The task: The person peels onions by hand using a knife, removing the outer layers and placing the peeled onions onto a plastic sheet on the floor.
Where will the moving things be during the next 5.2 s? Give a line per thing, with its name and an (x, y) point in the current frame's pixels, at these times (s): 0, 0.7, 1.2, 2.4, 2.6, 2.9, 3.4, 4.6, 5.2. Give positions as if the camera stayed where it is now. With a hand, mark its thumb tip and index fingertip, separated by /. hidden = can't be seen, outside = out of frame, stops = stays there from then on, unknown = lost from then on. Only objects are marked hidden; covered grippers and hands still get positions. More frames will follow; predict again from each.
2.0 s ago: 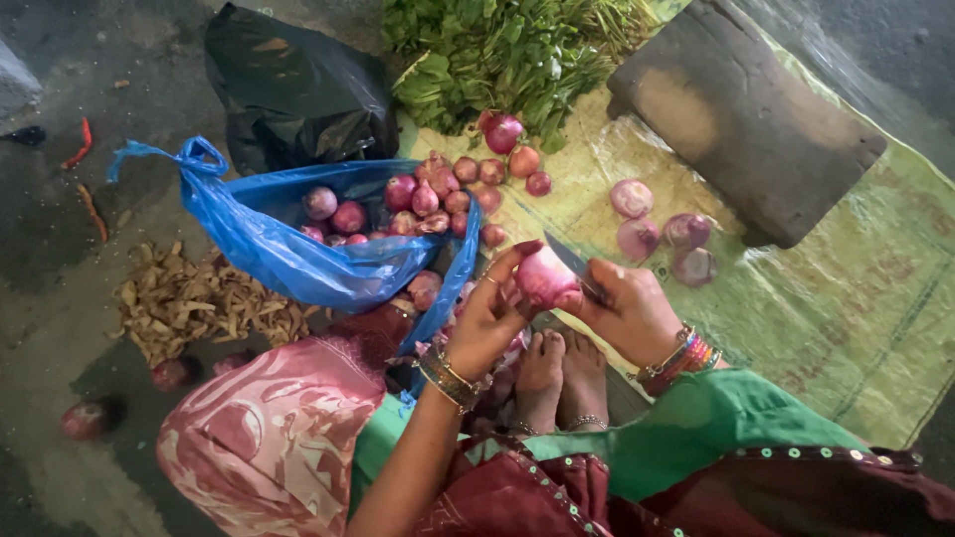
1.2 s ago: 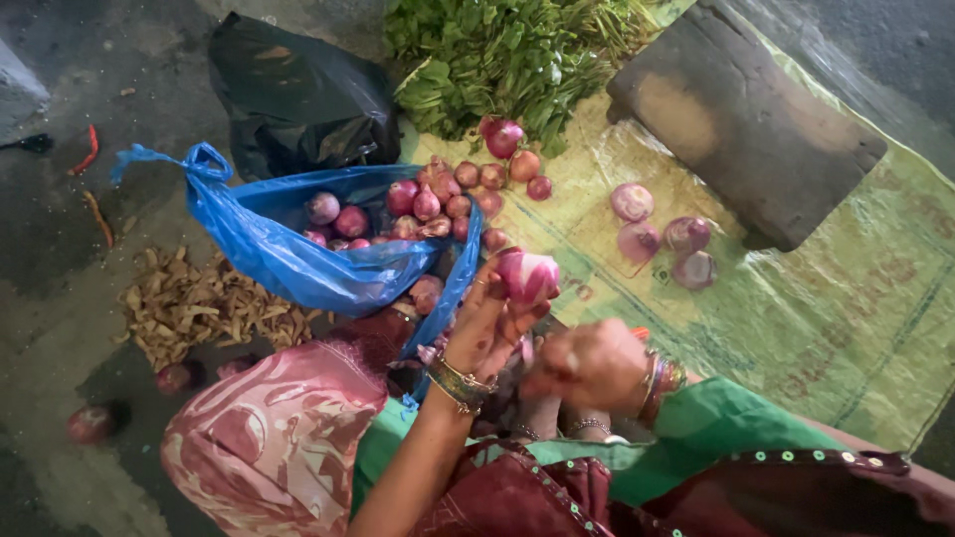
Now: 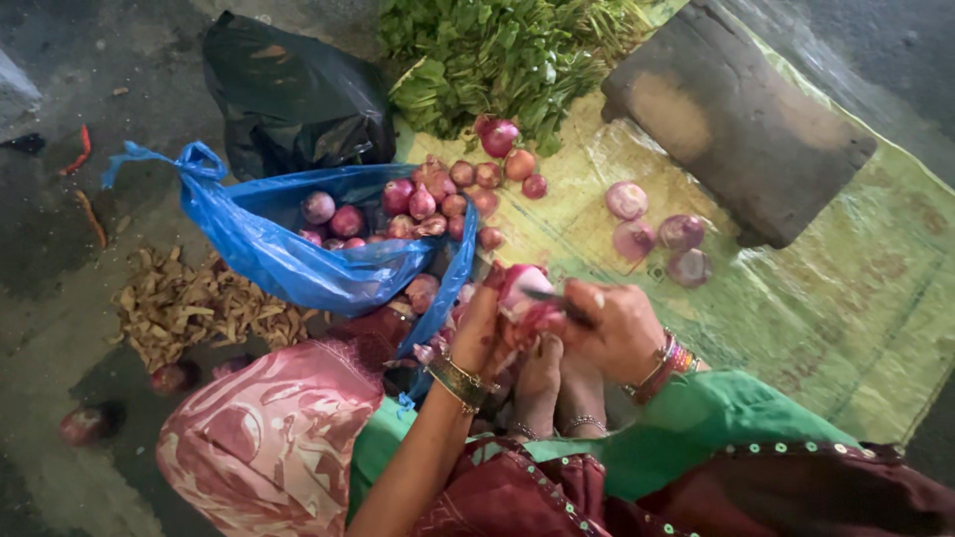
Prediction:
red onion: (525, 291) (531, 301) (544, 287) (517, 272) (532, 286) (532, 285) (537, 287) (529, 279) (539, 279)
small knife with orange handle: (569, 307) (586, 331) (579, 272) (564, 333) (571, 286) (565, 302) (570, 294) (582, 335) (579, 279)
left hand: (491, 275)/(531, 282) (496, 280)/(524, 283) (513, 285)/(533, 261) (506, 301)/(494, 236) (528, 317)/(523, 250) (529, 309)/(524, 251) (528, 308)/(527, 251) (499, 275)/(528, 248) (525, 297)/(526, 248)
right hand: (545, 327)/(576, 317) (539, 352)/(573, 340) (561, 296)/(592, 300) (527, 361)/(558, 338) (544, 314)/(576, 306) (548, 315)/(570, 315) (555, 310)/(558, 304) (534, 362)/(574, 339) (553, 305)/(583, 295)

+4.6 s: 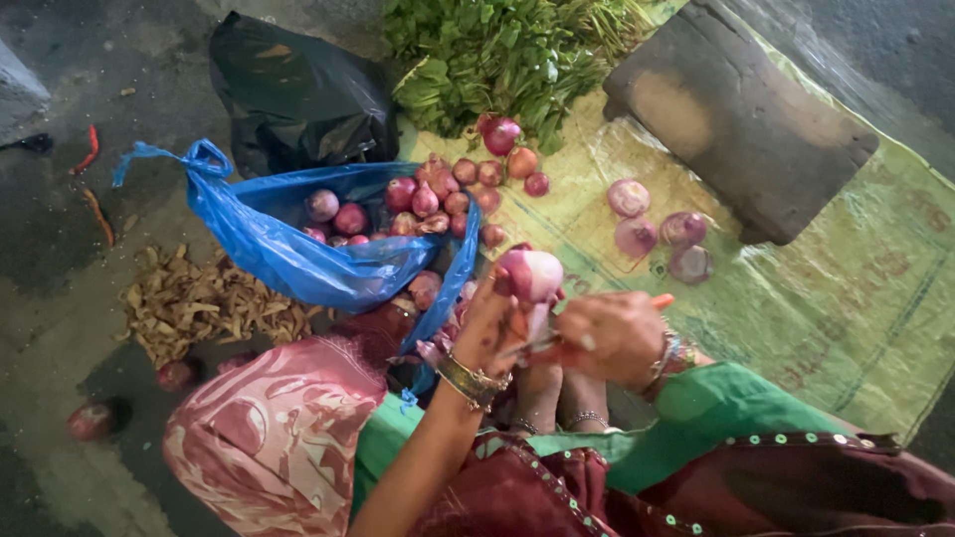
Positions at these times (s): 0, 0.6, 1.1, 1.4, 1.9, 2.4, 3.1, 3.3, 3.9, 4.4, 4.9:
red onion: (530, 276) (539, 276) (543, 274) (539, 269) (541, 278) (507, 268) (534, 291) (540, 296) (542, 279) (560, 273) (565, 293)
small knife with orange handle: (582, 331) (580, 276) (592, 341) (572, 289) (574, 284) (570, 356) (568, 281) (571, 284) (576, 283) (591, 286) (620, 299)
left hand: (499, 272)/(529, 245) (525, 293)/(527, 245) (519, 281)/(525, 242) (526, 296)/(518, 229) (526, 288)/(530, 245) (478, 265)/(501, 247) (553, 307)/(536, 264) (555, 319)/(550, 265) (578, 281)/(544, 251) (558, 286)/(546, 234) (547, 308)/(547, 261)
right hand: (535, 358)/(575, 336) (554, 301)/(584, 292) (546, 374)/(555, 355) (549, 317)/(577, 308) (552, 299)/(567, 295) (543, 400)/(548, 366) (543, 336)/(583, 302) (553, 337)/(584, 297) (564, 314)/(562, 283) (577, 283)/(588, 303) (583, 318)/(598, 302)

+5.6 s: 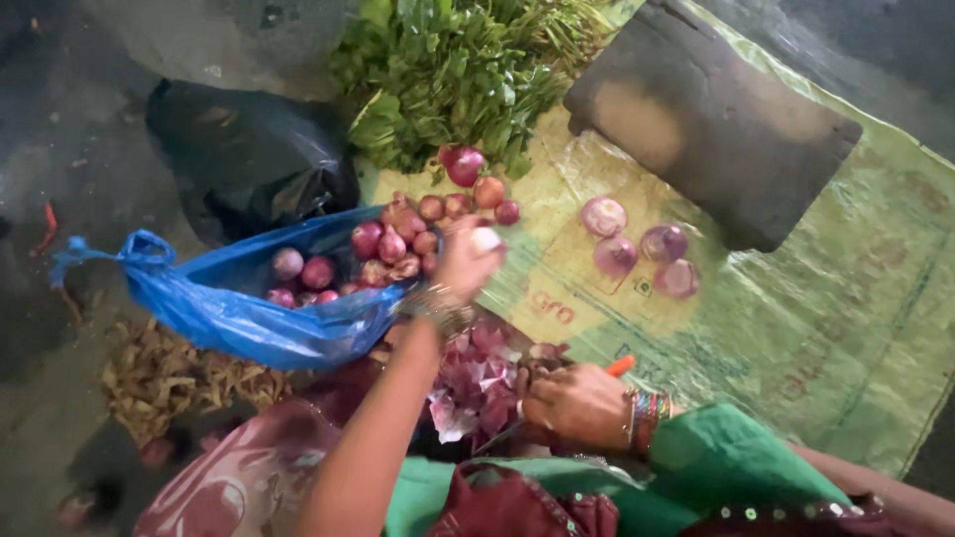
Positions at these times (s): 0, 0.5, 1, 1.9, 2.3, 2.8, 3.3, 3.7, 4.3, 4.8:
red onion: (482, 240) (628, 215) (602, 184) stops
red onion: (464, 166) (464, 166) (464, 161) (468, 163) (490, 330) (469, 382) (462, 385) (462, 370) (462, 359) (437, 325)
small knife with orange handle: (585, 386) (604, 388) (587, 379) (574, 282) (550, 310) (515, 337) (503, 348) (501, 349) (531, 357) (501, 422)
left hand: (506, 244)/(495, 223) (653, 236)/(659, 216) (471, 172)/(469, 148) (444, 185)/(442, 144) (501, 340)/(481, 285) (445, 343)/(483, 343) (496, 402)/(478, 333) (497, 371)/(469, 325) (466, 360)/(457, 299) (419, 337)/(431, 297)
right hand: (542, 439)/(535, 416) (544, 429)/(540, 418) (536, 424)/(543, 402) (580, 292)/(570, 288) (536, 360)/(564, 332) (500, 404)/(517, 346) (491, 423)/(522, 356) (493, 401)/(519, 360) (517, 363)/(510, 354) (488, 423)/(499, 418)

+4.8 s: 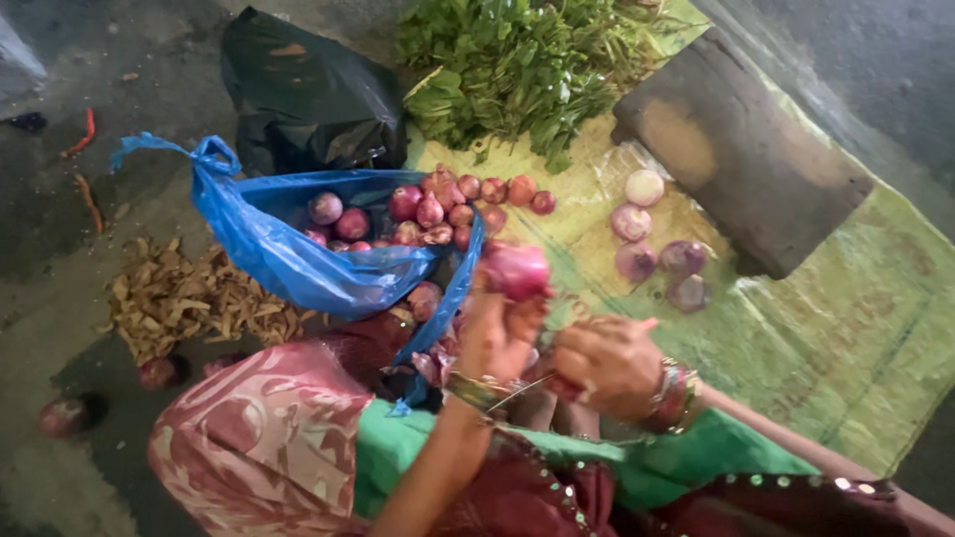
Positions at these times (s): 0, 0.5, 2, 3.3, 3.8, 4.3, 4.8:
red onion: (516, 272) (546, 298) (550, 283) (548, 289) (546, 294) (537, 281) (550, 290)
small knife with orange handle: (564, 371) (578, 307) (575, 318) (575, 337) (578, 301) (590, 364) (585, 300)
left hand: (495, 280)/(503, 249) (536, 320)/(539, 261) (538, 314)/(530, 250) (531, 311)/(529, 257) (525, 308)/(528, 258) (509, 298)/(514, 248) (546, 321)/(534, 252)
right hand: (550, 372)/(564, 367) (561, 328)/(568, 303) (560, 327)/(597, 334) (555, 357)/(582, 354) (568, 312)/(588, 315) (529, 400)/(559, 384) (577, 312)/(591, 319)

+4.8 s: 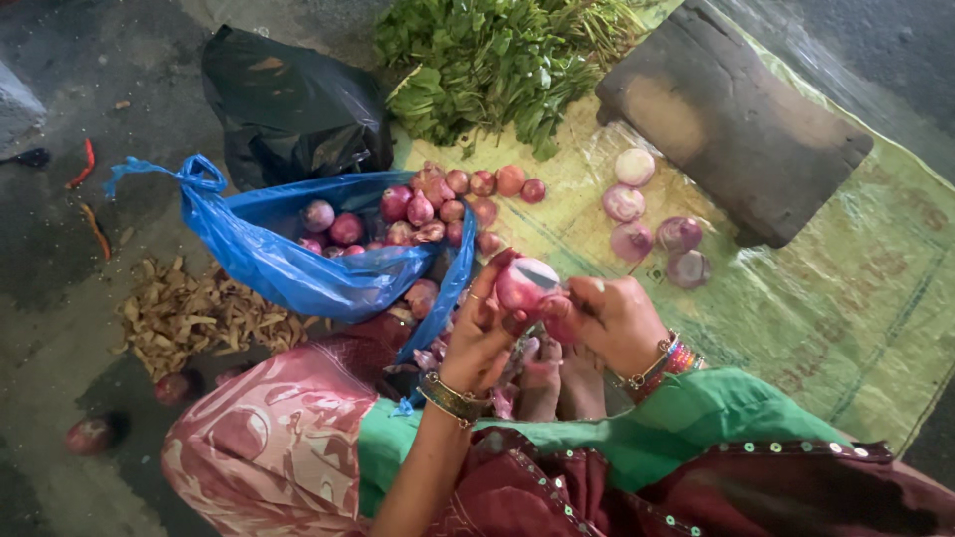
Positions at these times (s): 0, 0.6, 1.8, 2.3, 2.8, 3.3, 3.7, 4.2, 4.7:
red onion: (527, 286) (516, 280) (534, 289) (533, 289) (539, 290) (508, 277) (531, 289) (526, 279) (542, 289)
small knife with orange handle: (564, 292) (551, 330) (571, 278) (567, 275) (574, 295) (572, 353) (563, 277) (569, 326) (575, 290)
left hand: (525, 318)/(509, 250) (494, 306)/(485, 245) (519, 322)/(520, 257) (520, 319)/(516, 259) (519, 312)/(524, 257) (482, 285)/(496, 252) (490, 289)/(520, 264) (506, 290)/(501, 247) (526, 298)/(526, 256)
right hand: (556, 306)/(572, 310) (522, 363)/(557, 338) (555, 313)/(582, 298) (550, 321)/(589, 303) (550, 311)/(583, 314) (536, 397)/(546, 371) (544, 310)/(571, 301) (531, 358)/(559, 341) (551, 302)/(585, 312)

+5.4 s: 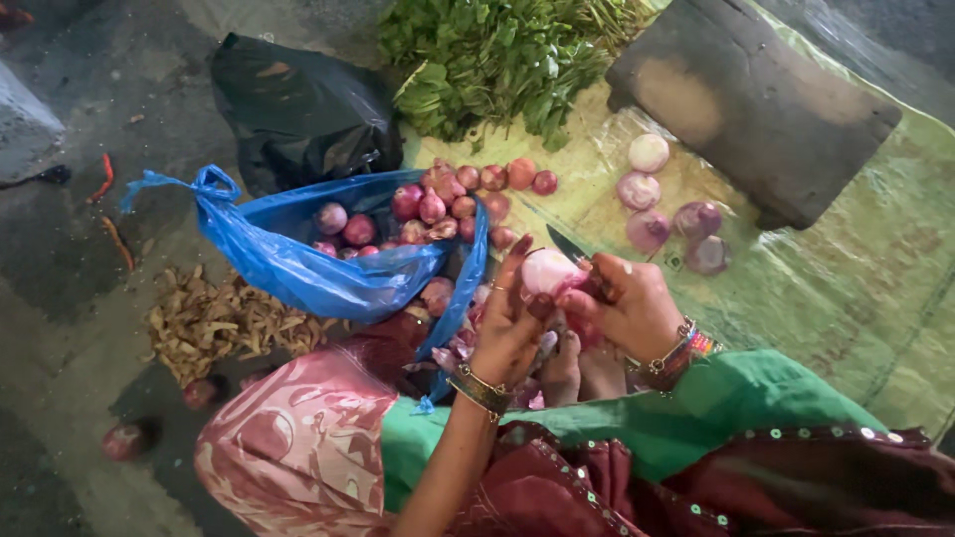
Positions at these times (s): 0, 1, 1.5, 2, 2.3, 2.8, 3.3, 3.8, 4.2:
red onion: (551, 277) (504, 278) (532, 296) (543, 326) (538, 301) (542, 283) (555, 283) (520, 274) (547, 291)
small knife with orange handle: (583, 263) (591, 342) (569, 286) (570, 309) (563, 301) (593, 302) (613, 319) (578, 345) (583, 279)
left hand: (547, 299)/(529, 242) (474, 277)/(496, 259) (555, 303)/(534, 261) (562, 337)/(569, 314) (564, 302)/(545, 271) (574, 275)/(528, 251) (538, 292)/(544, 258) (473, 254)/(524, 246) (510, 268)/(548, 259)
right hand: (565, 298)/(597, 294) (537, 370)/(560, 362) (549, 339)/(582, 308) (550, 364)/(594, 327) (554, 336)/(586, 320) (571, 317)/(572, 308) (567, 327)/(608, 326) (559, 378)/(590, 356) (574, 289)/(577, 297)

